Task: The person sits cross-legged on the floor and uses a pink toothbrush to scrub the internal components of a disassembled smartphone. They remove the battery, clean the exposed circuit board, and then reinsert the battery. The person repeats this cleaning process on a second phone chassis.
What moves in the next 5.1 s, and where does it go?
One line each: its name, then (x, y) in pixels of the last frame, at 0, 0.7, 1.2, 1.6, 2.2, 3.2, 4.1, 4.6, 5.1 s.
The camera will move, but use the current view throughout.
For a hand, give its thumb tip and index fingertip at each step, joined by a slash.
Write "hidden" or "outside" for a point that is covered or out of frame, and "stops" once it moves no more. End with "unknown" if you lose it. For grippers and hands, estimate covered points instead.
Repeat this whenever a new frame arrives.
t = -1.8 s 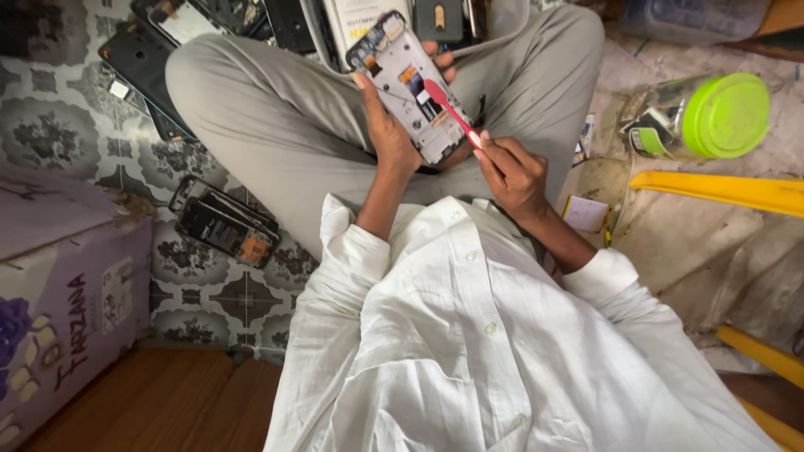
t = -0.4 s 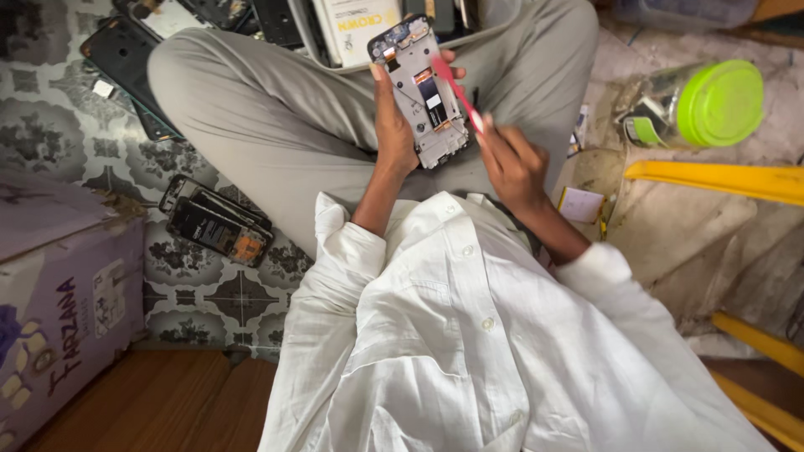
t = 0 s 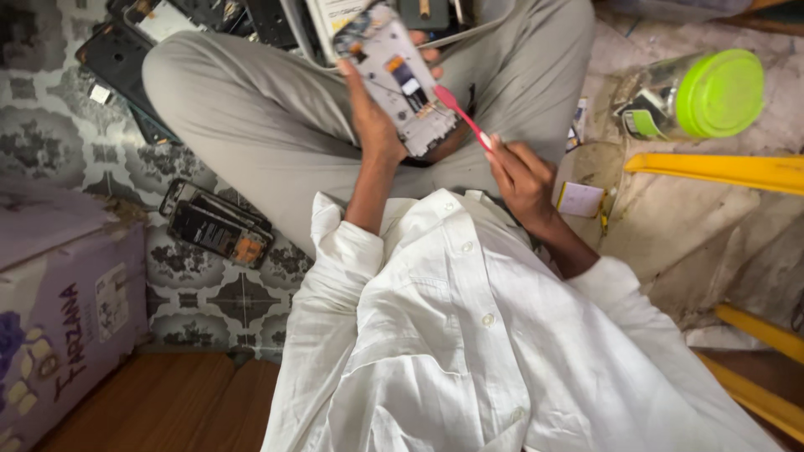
opened smartphone chassis: (396, 80) (387, 73) (378, 71) (372, 69) (380, 69) (409, 85) (412, 93) (414, 93) (404, 79)
pink toothbrush: (475, 129) (464, 134) (466, 136) (471, 127) (461, 149) (443, 65) (433, 75) (417, 80) (421, 139)
left hand: (340, 66)/(404, 37) (326, 64)/(387, 22) (330, 57)/(383, 24) (320, 62)/(377, 24) (314, 73)/(375, 21) (354, 75)/(415, 43) (360, 77)/(430, 50) (364, 77)/(429, 50) (344, 66)/(410, 33)
right hand: (488, 157)/(487, 147) (470, 165)/(470, 159) (479, 167)/(482, 162) (486, 155)/(489, 140) (478, 168)/(480, 154) (457, 110)/(457, 95) (445, 117)/(446, 102) (443, 122)/(441, 114) (450, 166)/(449, 153)

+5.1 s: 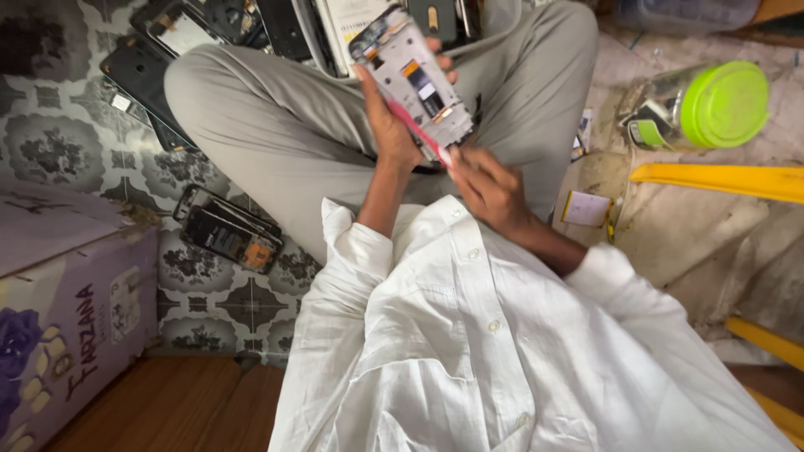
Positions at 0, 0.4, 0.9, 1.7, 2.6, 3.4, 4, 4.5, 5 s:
opened smartphone chassis: (412, 82) (398, 79) (397, 75) (452, 113) (431, 91) (424, 81) (426, 91) (423, 93) (432, 98)
pink toothbrush: (427, 141) (456, 149) (484, 150) (468, 26) (495, 101) (601, 196) (643, 145) (533, 97) (499, 105)
white phone battery with yellow edges: (585, 208) (585, 208) (585, 208) (585, 208) (585, 208) (580, 198) (565, 148) (470, 97) (443, 95)
left hand: (353, 68)/(419, 36) (358, 63)/(412, 37) (380, 55)/(412, 30) (418, 76)/(444, 70) (392, 55)/(432, 44) (389, 45)/(414, 21) (358, 56)/(421, 28) (368, 61)/(424, 35) (428, 78)/(432, 44)
right hand: (455, 169)/(455, 156) (472, 180)/(473, 169) (500, 172)/(503, 157) (439, 56)/(456, 43) (460, 146)/(495, 123) (562, 204)/(599, 206) (595, 156)/(604, 153) (503, 110)/(503, 107) (473, 122)/(474, 132)

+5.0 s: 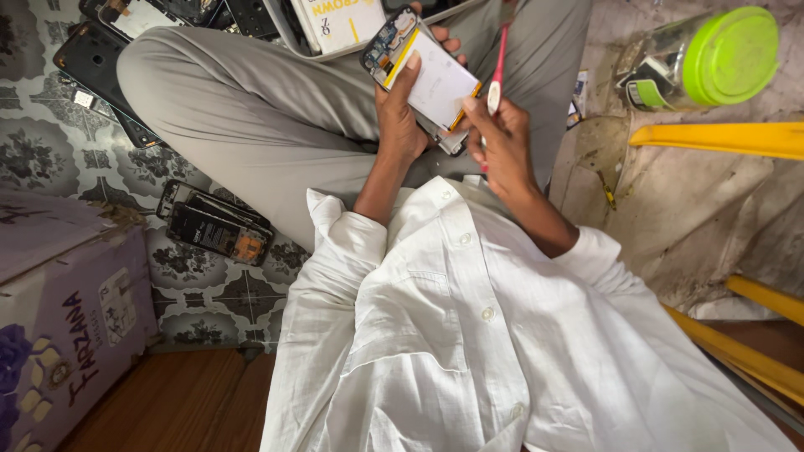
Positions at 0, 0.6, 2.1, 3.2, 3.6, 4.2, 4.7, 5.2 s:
opened smartphone chassis: (423, 82) (428, 85) (444, 96) (436, 72) (435, 63) (437, 54) (448, 65) (438, 55)
pink toothbrush: (496, 83) (463, 82) (445, 41) (491, 41) (484, 44) (478, 42) (492, 17) (487, 19)
white phone battery with yellow edges: (433, 79) (433, 91) (445, 96) (432, 66) (430, 58) (435, 51) (444, 62) (434, 51)
left hand: (416, 60)/(419, 22) (400, 58)/(421, 21) (433, 70)/(443, 58) (428, 66)/(425, 43) (431, 69)/(424, 41) (432, 75)/(426, 49) (447, 86)/(438, 53) (437, 85)/(427, 51)
right hand: (469, 104)/(471, 114) (442, 145)/(475, 76) (444, 87)/(457, 44) (462, 77)/(462, 66) (463, 79)/(463, 72) (450, 79)/(457, 59) (457, 37)/(463, 19) (453, 51)/(458, 27)

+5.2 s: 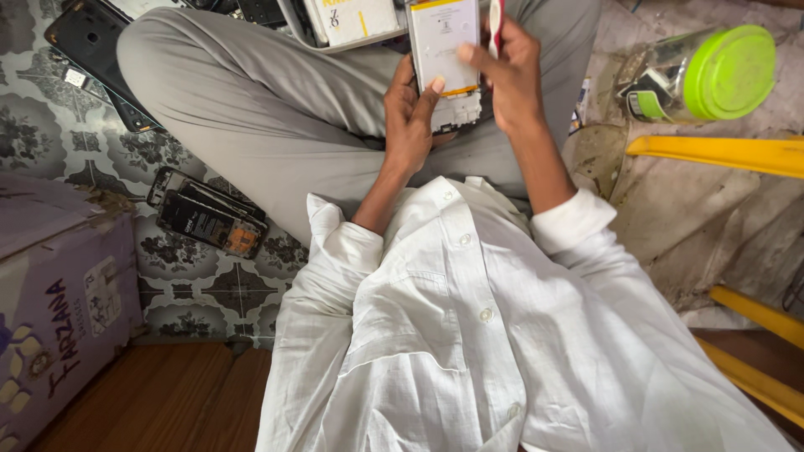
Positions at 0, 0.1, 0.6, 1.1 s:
pink toothbrush: (495, 20) (491, 26) (490, 28) (484, 36)
left hand: (441, 82)/(433, 48) (439, 81)/(433, 48) (439, 77)/(432, 51) (422, 69)/(414, 48)
right hand: (460, 49)/(466, 25) (459, 63)/(466, 36) (457, 66)/(464, 41) (456, 66)/(461, 51)

